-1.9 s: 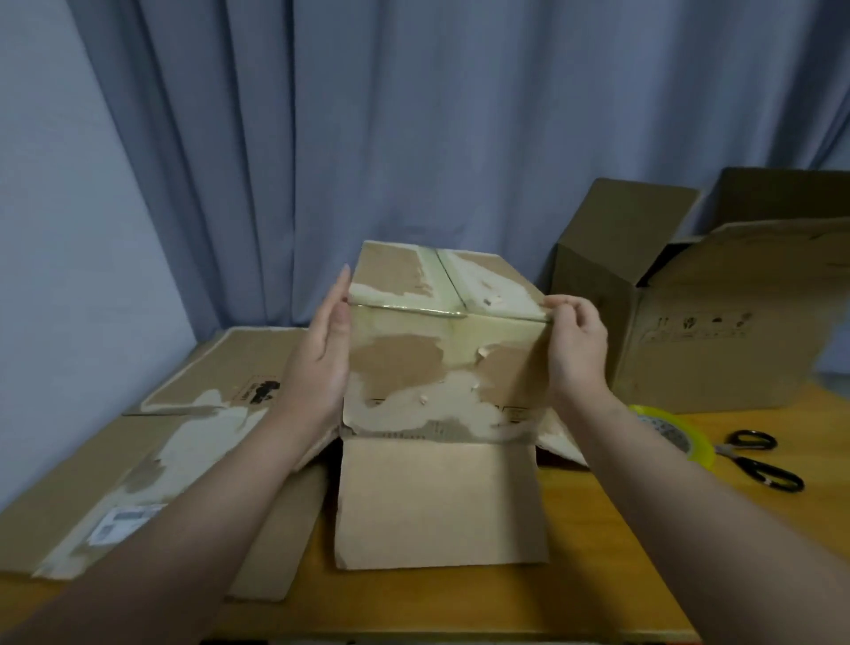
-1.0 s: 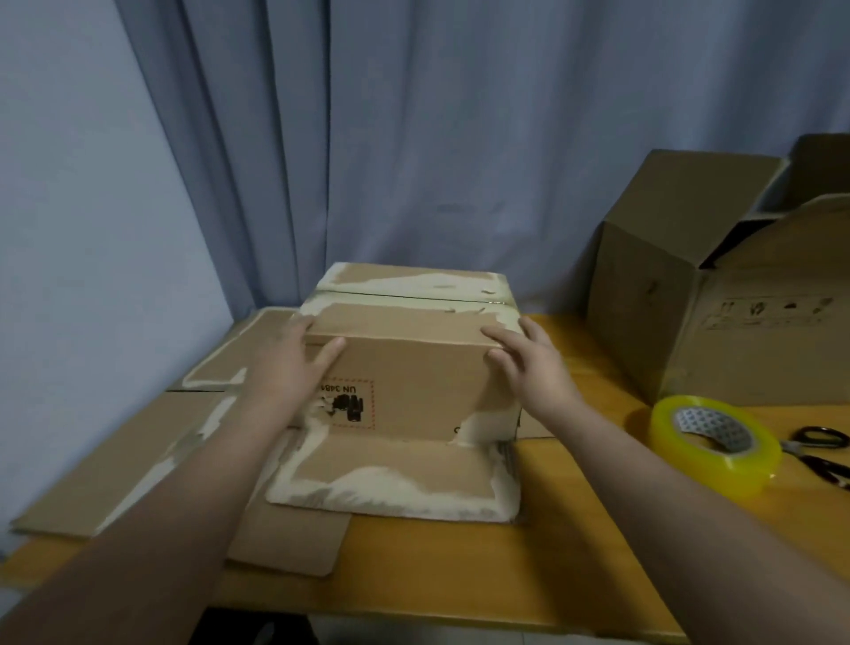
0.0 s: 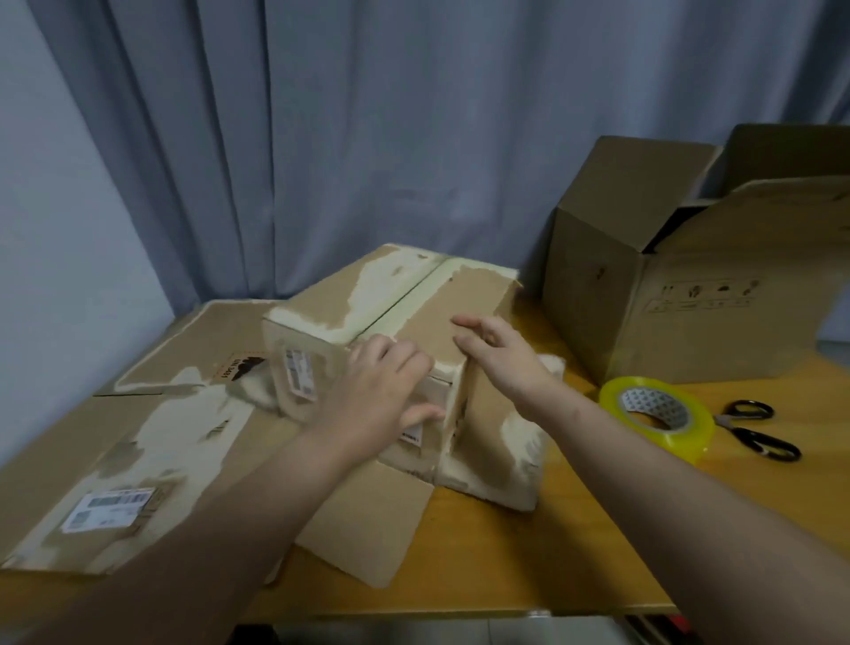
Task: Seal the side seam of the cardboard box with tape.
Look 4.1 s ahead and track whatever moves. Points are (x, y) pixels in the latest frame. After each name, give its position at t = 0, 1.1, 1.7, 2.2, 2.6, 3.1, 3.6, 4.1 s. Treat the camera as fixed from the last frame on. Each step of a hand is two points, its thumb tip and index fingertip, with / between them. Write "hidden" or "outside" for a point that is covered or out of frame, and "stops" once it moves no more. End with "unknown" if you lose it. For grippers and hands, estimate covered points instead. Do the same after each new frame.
small cardboard box with torn patches: (396, 356) (431, 367) stops
yellow tape roll: (655, 419) (528, 283) (468, 279) (433, 236) (446, 300) (439, 293) (407, 311) (395, 323)
left hand: (440, 411)/(422, 368) (408, 350)/(395, 322) (399, 282)/(403, 296) (335, 247)/(339, 252) (285, 322)/(295, 331) (281, 335)/(296, 333) (285, 357)/(296, 354) (293, 382)/(299, 372)
right hand: (453, 332)/(446, 319) (588, 251)/(547, 238) (512, 301)/(517, 236) (466, 229)/(432, 156) (426, 268)/(372, 253) (482, 281)/(446, 219) (452, 289)/(398, 250) (437, 300)/(385, 266)

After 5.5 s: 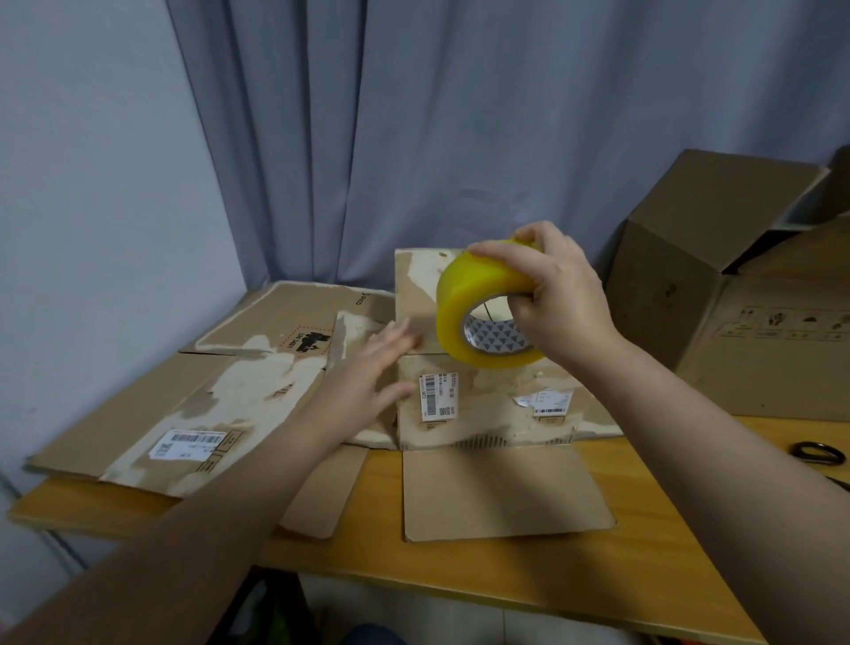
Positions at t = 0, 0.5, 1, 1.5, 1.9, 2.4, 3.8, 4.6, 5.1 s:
small cardboard box with torn patches: (485, 372) (485, 372) (485, 372) (485, 372) (485, 372) (485, 372) (485, 372) (494, 356) (485, 346)
yellow tape roll: (493, 309) (501, 308) (595, 308) (580, 310) (620, 302) (662, 331) (683, 356) (651, 405) (498, 476)
left hand: (417, 381)/(420, 324) (427, 363)/(421, 327) (427, 371)/(426, 327) (504, 366)/(487, 310) (521, 386)/(504, 310) (520, 385)/(494, 315) (572, 406)/(560, 321) (430, 335)/(385, 289) (430, 370)/(429, 365)
right hand: (523, 287)/(475, 242) (524, 304)/(517, 226) (612, 284)/(565, 243) (574, 281)/(535, 239) (646, 290)/(580, 275) (632, 303)/(565, 298) (672, 333)/(607, 303) (660, 378)/(598, 332) (508, 420)/(468, 349)

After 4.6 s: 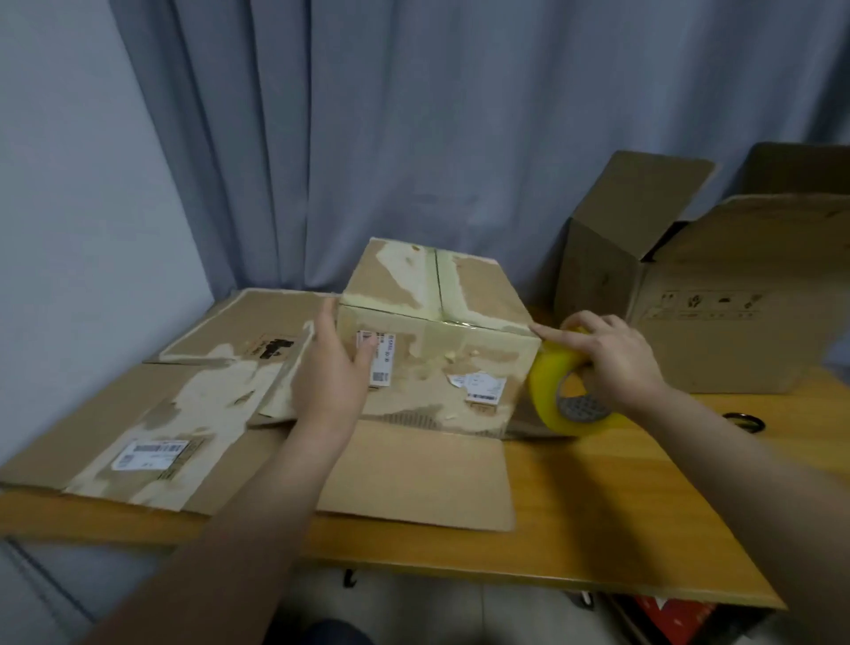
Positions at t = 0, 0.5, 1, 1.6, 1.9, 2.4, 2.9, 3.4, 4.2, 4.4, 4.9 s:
small cardboard box with torn patches: (436, 346) (428, 337) (419, 330) (428, 331) stops
yellow tape roll: (578, 383) (437, 455) (356, 423) (366, 418) (369, 445) (363, 434) (362, 440) (343, 441) (343, 441) (343, 441) (359, 420)
black-handled scissors: (738, 424) (738, 424) (738, 424) (738, 424) (738, 424) (738, 424) (738, 424) (738, 424) (696, 457) (632, 449) (495, 501)
left hand: (369, 328)/(326, 287) (373, 361)/(375, 358) (335, 312)/(328, 325) (375, 381)/(315, 346) (365, 382)/(339, 376) (362, 381)/(320, 374) (371, 396)/(361, 380) (540, 404)/(536, 402) (596, 440)/(599, 437) (547, 412)/(546, 404) (379, 409)/(375, 386)
right hand: (584, 357)/(527, 319) (441, 402)/(404, 339) (335, 384)/(350, 319) (358, 342)/(341, 318) (354, 334)/(337, 315) (347, 373)/(353, 326) (353, 345)/(341, 314) (583, 413)/(574, 369) (651, 465)/(661, 435) (599, 444)/(593, 395) (493, 481)/(468, 464)

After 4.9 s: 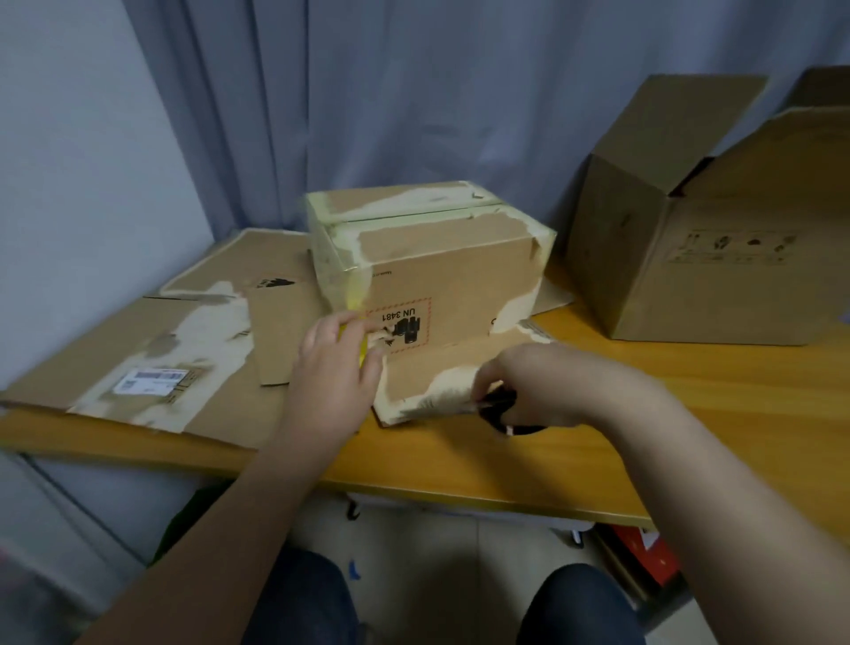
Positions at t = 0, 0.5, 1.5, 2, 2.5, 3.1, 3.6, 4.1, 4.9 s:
yellow tape roll: (359, 352) (345, 376) (361, 375) (367, 383) (353, 404) (361, 402) (361, 401) (359, 400) (449, 401)
black-handled scissors: (494, 406) (451, 341) (431, 321) (354, 254) (354, 277) (459, 340) (414, 327) (409, 328) (564, 352)
left hand: (378, 339)/(374, 317) (353, 303)/(355, 320) (350, 304)/(358, 320) (367, 312)/(358, 328) (359, 327)/(365, 347) (354, 321)/(357, 331) (351, 334)/(357, 338) (350, 329)/(355, 346) (448, 322)/(451, 326)
right hand: (493, 413)/(468, 397) (423, 362)/(431, 352) (416, 336)/(404, 318) (334, 286)/(347, 237) (359, 283)/(351, 252) (438, 354)/(457, 353) (392, 332)/(423, 337) (397, 347)/(403, 334) (552, 371)/(586, 359)

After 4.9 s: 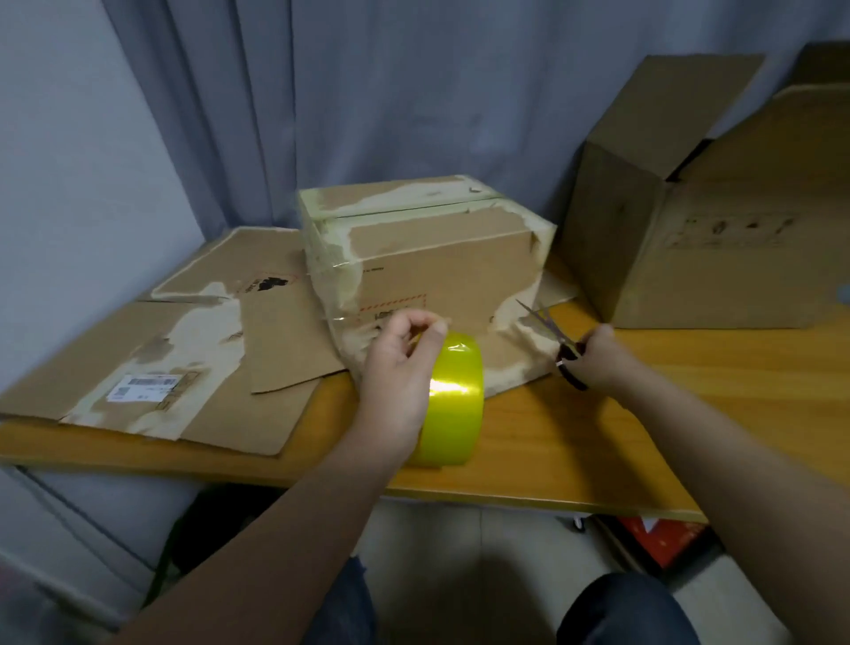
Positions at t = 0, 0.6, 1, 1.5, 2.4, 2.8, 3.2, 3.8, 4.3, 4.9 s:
small cardboard box with torn patches: (425, 266) (425, 266) (425, 266) (425, 266) (425, 266) (425, 266) (421, 261) (338, 262) (371, 264) (356, 244)
yellow tape roll: (448, 399) (604, 379) (605, 372) (598, 371) (665, 334) (672, 357) stops
black-handled scissors: (563, 343) (743, 391) stops
left hand: (445, 320)/(448, 323) (605, 317)/(614, 313) (615, 352)/(600, 311) (614, 339)/(591, 306) (559, 329)/(552, 307) (423, 304)/(434, 294) (308, 293)/(343, 239) (420, 307)/(416, 271) (431, 317)/(443, 267) (444, 296)/(459, 237)
right hand: (552, 363)/(586, 350) (605, 328)/(605, 277) (614, 327)/(628, 314) (606, 312)/(588, 295) (635, 343)/(659, 325) (478, 283)/(493, 238) (397, 235)/(392, 226) (445, 239)/(437, 233) (476, 323)/(467, 283) (453, 301)/(453, 254)

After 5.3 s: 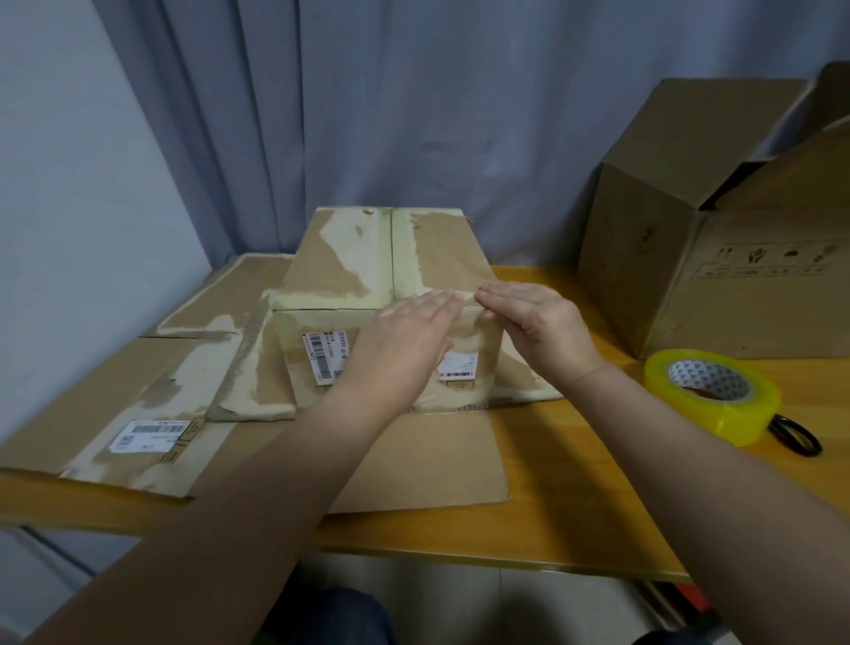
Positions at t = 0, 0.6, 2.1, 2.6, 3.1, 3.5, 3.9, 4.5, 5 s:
small cardboard box with torn patches: (388, 313) (388, 313) (388, 313) (388, 313) (402, 274) (416, 249) (449, 20) hidden (398, 316)
left hand: (454, 325)/(464, 271) (368, 270)/(380, 285) (376, 311)/(354, 289) (493, 296)/(477, 259) (379, 310)/(366, 274) (369, 269)/(345, 239) (317, 189)/(289, 182) (370, 240)/(332, 180) (384, 230)/(362, 167)
right hand: (490, 306)/(482, 293) (409, 282)/(404, 268) (494, 305)/(488, 274) (501, 265)/(486, 267) (518, 278)/(494, 262) (505, 269)/(509, 258) (554, 167)/(553, 155) (534, 203)/(590, 142) (407, 284)/(413, 265)

